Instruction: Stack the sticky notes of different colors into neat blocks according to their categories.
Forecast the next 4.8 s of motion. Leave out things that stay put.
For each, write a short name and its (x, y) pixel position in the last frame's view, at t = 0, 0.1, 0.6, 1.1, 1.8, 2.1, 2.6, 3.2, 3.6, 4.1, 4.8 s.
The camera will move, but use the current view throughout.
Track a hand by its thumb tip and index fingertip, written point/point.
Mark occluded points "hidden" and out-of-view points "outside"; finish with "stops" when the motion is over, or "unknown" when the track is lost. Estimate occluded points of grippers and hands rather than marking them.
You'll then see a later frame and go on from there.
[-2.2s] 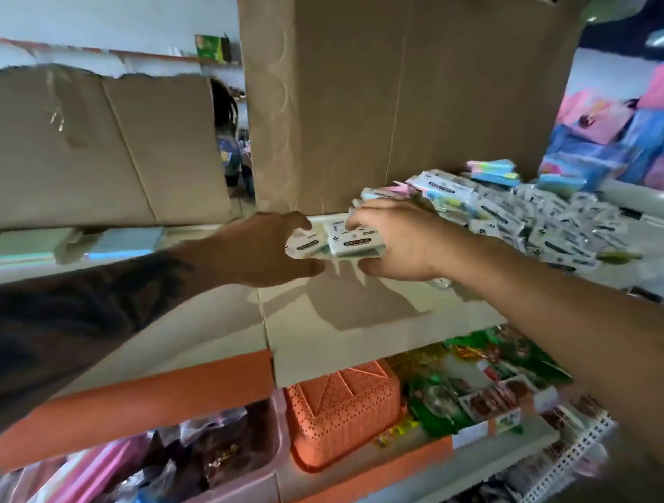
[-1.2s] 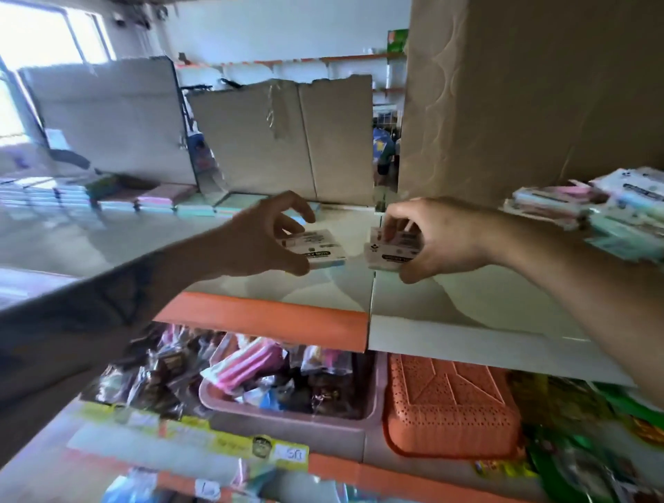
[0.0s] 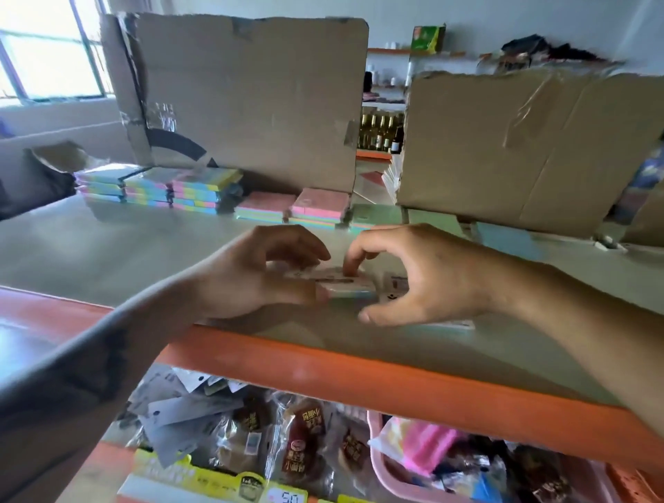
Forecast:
yellow-pink-green-blue striped sticky note pack: (334, 285) (342, 274) (330, 257) (327, 268) (326, 288) (340, 290) (340, 290) (340, 290) (340, 290) (340, 290) (264, 260)
green sticky note pack: (427, 309) (427, 309) (427, 309) (427, 309) (427, 312) (423, 261) (394, 247) (429, 227) (437, 210) (438, 217) (440, 219)
left hand: (325, 297)/(329, 262) (325, 269)/(325, 265) (322, 254)/(318, 249) (327, 319)/(331, 220) (334, 310)/(339, 244) (376, 274)/(371, 255) (364, 241)/(357, 232) (381, 261)/(360, 224) (384, 311)/(369, 248) (381, 318)/(371, 250) (270, 291)/(273, 223)
right hand: (355, 317)/(349, 276) (352, 293)/(346, 269) (336, 291)/(339, 219) (332, 315)/(330, 242) (424, 345)/(401, 285) (423, 244)/(399, 255) (383, 302)/(373, 234) (413, 262)/(413, 216) (431, 232)/(425, 208) (435, 237)/(423, 219) (338, 252)/(334, 217)

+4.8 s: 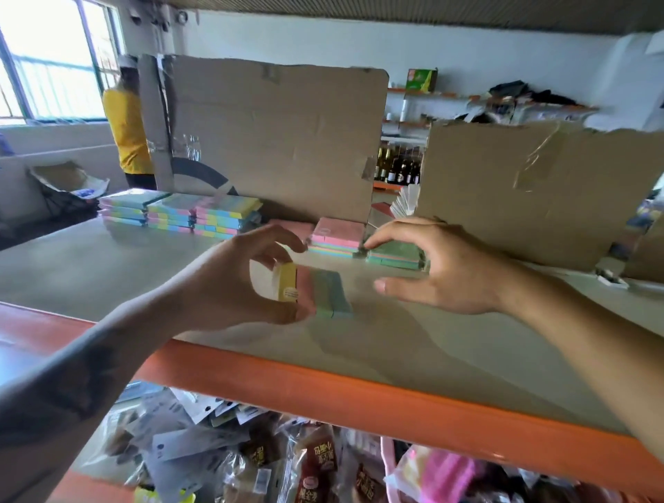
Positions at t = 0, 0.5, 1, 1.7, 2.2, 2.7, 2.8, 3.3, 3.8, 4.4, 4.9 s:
yellow-pink-green-blue striped sticky note pack: (310, 291) (136, 266) (128, 188) (174, 199) (183, 199) stops
left hand: (307, 320)/(307, 254) (140, 303)/(169, 233) (26, 270)/(93, 225) (46, 276)/(105, 234) (60, 272)/(122, 237) (276, 310)/(289, 271) (360, 337)/(363, 292) outside outside outside outside
right hand: (375, 284)/(365, 250) (161, 306)/(179, 254) (139, 211)/(154, 184) (178, 214)/(182, 196) (173, 214)/(180, 185) (320, 288)/(342, 258) (413, 320)/(425, 286) outside outside outside outside

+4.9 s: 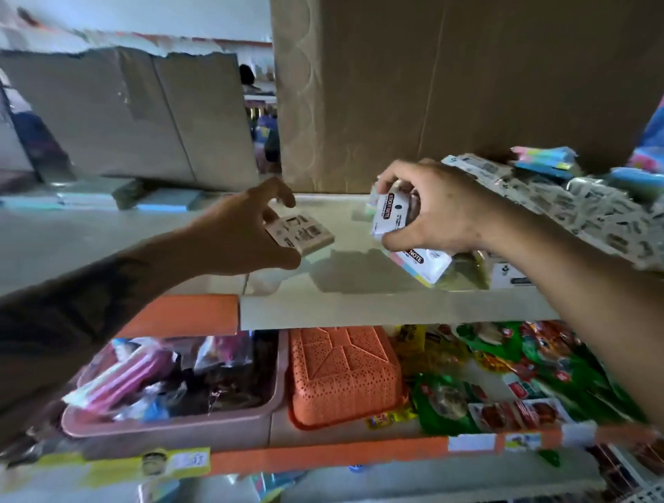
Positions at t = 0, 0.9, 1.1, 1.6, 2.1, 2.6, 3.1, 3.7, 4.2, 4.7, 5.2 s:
blue sticky note pack: (300, 233) outside outside outside outside outside outside outside outside outside outside
pink-yellow-green-blue striped sticky note pack: (392, 213) (98, 228) (50, 243) (18, 254) outside outside outside outside outside outside outside
green-pink-blue-yellow striped sticky note pack: (420, 259) outside outside stops
left hand: (308, 269)/(299, 210) outside/(20, 225) outside/(10, 229) outside outside/(2, 230) outside outside outside outside outside outside
right hand: (384, 247)/(379, 198) (87, 234)/(134, 225) (67, 237)/(71, 232) (21, 251)/(75, 241) outside/(28, 239) outside outside outside/(19, 207) outside/(4, 231) outside outside

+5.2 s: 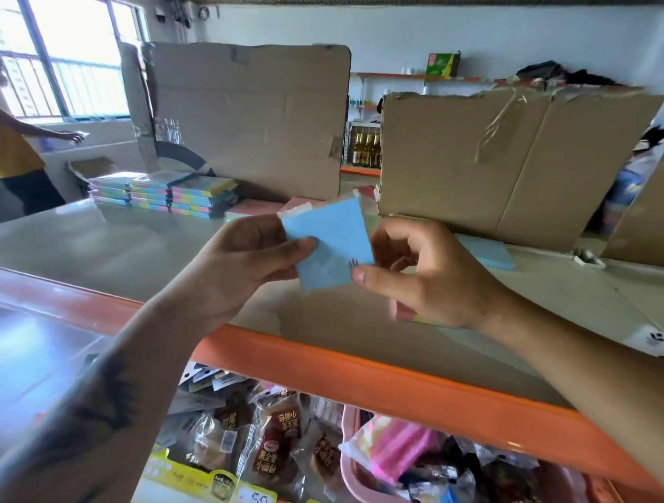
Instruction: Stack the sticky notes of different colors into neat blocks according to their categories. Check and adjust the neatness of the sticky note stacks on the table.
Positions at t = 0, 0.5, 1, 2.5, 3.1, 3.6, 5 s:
blue sticky note pack: (329, 245) (348, 264) (484, 266) (540, 260) stops
pink-yellow-green-blue striped sticky note pack: (413, 312) (413, 312) (413, 312) (436, 299) (434, 293) (327, 281) (111, 172)
left hand: (310, 249)/(316, 239) (340, 238)/(344, 243) (484, 245)/(465, 238) (467, 333)/(454, 268) (436, 333)/(438, 255) (321, 317)/(333, 233) (11, 236)/(75, 208)
right hand: (349, 273)/(367, 269) (374, 298)/(379, 251) (485, 314)/(485, 226) (535, 266)/(526, 241) (449, 340)/(443, 278) (337, 326)/(342, 274) (106, 180)/(124, 172)

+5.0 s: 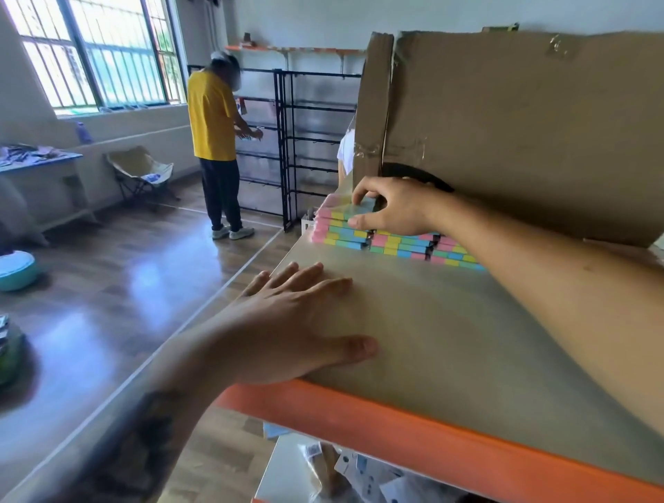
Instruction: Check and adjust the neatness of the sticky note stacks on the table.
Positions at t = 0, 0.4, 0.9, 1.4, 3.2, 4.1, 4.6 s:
green-pink-blue-yellow striped sticky note pack: outside outside outside hidden outside (487, 215) (484, 223)
left hand: (374, 344)/(356, 269) (420, 337)/(387, 267) outside outside outside (471, 241)/(480, 192) (465, 233)/(479, 204)
right hand: (347, 220)/(355, 205) (391, 239)/(394, 210) outside outside outside outside/(603, 310) outside/(595, 319)

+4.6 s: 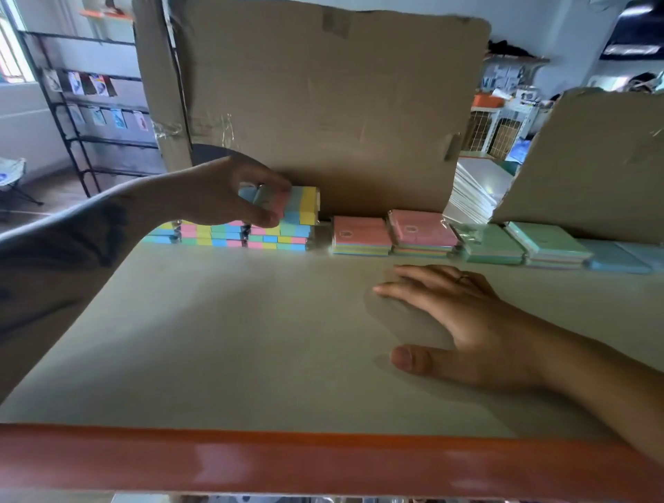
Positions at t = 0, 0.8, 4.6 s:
green-pink-blue-yellow striped sticky note pack: (286, 203) (288, 204) (460, 230)
left hand: (273, 215)/(288, 184) (286, 228)/(295, 191) outside
right hand: (396, 355)/(372, 284) (397, 355)/(375, 283) outside

